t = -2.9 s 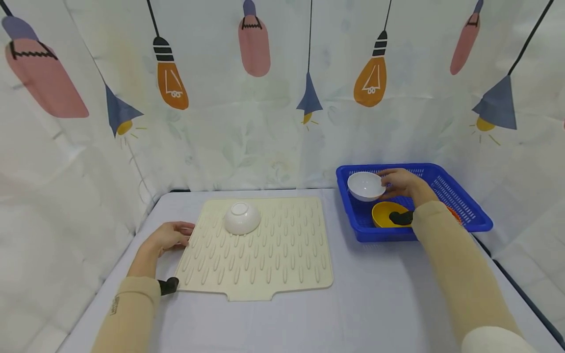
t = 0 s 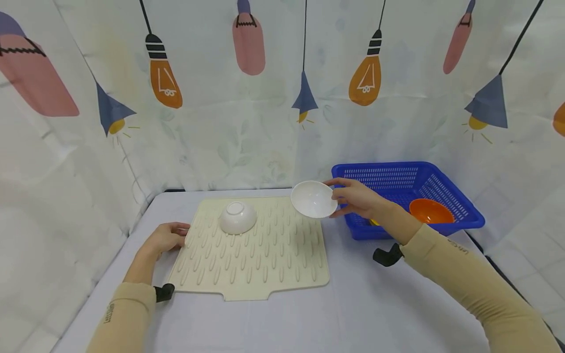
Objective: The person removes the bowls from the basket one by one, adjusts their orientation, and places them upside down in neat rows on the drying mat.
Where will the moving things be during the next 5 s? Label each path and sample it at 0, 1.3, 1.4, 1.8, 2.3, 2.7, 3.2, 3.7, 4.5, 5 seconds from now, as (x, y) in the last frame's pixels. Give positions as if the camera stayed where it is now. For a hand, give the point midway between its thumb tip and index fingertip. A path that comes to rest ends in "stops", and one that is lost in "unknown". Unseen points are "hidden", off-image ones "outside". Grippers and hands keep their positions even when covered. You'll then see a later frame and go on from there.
white bowl: (313, 200) (294, 218) (293, 219) (292, 220) (292, 223) (292, 225) stops
left hand: (173, 239) (177, 231) (177, 230) (183, 227) (204, 226) (226, 225) (249, 220) (260, 215) (266, 217) (266, 215)
right hand: (319, 192) (299, 208) (299, 209) (297, 211) (298, 213) (299, 216) (298, 219) stops

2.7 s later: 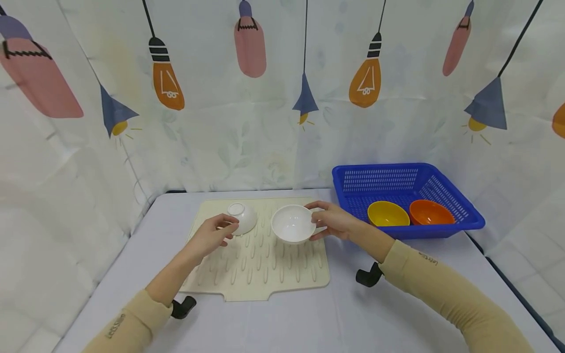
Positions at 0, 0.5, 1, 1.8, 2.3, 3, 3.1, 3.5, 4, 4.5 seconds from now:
left hand: (227, 225) (250, 221) (261, 216) (267, 217) (267, 216) (267, 215) (267, 215) (266, 216) (268, 220) (274, 231)

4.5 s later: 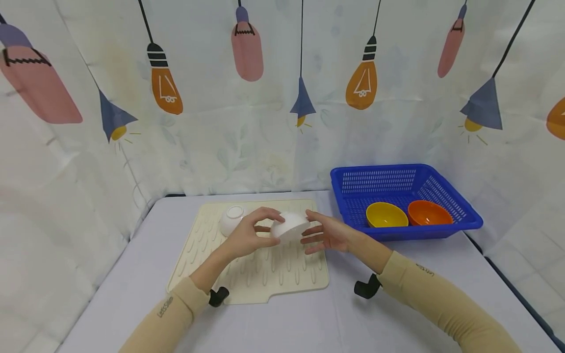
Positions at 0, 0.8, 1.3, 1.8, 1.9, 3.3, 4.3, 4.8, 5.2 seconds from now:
white bowl: (290, 227) (292, 233) (295, 236) (295, 239) (295, 239) (295, 236) (294, 236) (292, 234) (291, 232)
left hand: (272, 233) (277, 249) (278, 254) (279, 255) (280, 255) (287, 240) (286, 240) (283, 238) (282, 236)
right hand: (296, 217) (295, 219) (293, 223) stops

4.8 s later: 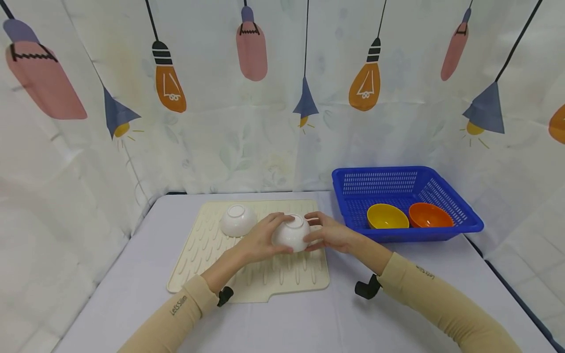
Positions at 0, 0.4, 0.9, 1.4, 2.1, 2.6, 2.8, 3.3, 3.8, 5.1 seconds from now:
white bowl: (293, 233) (292, 232) (290, 229) (291, 228) (289, 228) (286, 224) stops
left hand: (284, 238) (284, 236) (281, 233) (281, 231) (279, 232) (275, 227) (274, 224) (274, 221) (274, 222) (268, 219)
right hand: (295, 230) (293, 227) (292, 225) (287, 230) (284, 230) (281, 226) stops

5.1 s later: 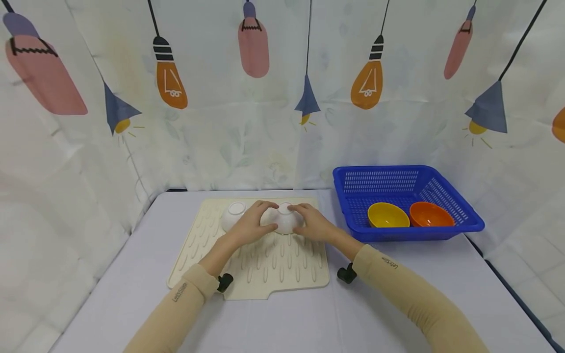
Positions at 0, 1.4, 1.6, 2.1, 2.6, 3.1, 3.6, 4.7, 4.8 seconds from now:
left hand: (268, 217) (216, 216) (211, 218) (190, 220) (176, 222) (172, 227) (177, 235) stops
right hand: (282, 220) (301, 215) (308, 211) (328, 200) (344, 192) (358, 190) (367, 188) (382, 188) (382, 189)

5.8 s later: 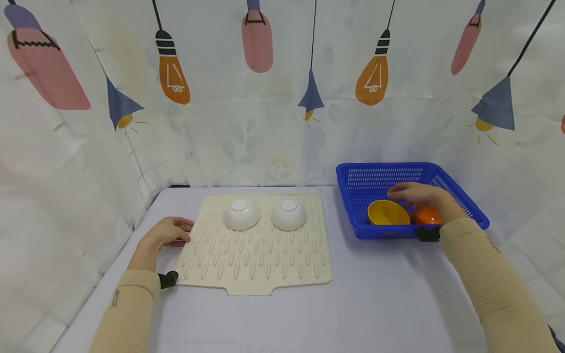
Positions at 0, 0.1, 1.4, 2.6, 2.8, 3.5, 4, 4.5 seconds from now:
yellow bowl: (388, 214) (386, 214) (383, 213) (381, 200) (380, 196) (368, 194) (357, 198) (339, 207)
right hand: (383, 197) (382, 200) (386, 209) (385, 192) (385, 189) (375, 187) (362, 191) (344, 199)

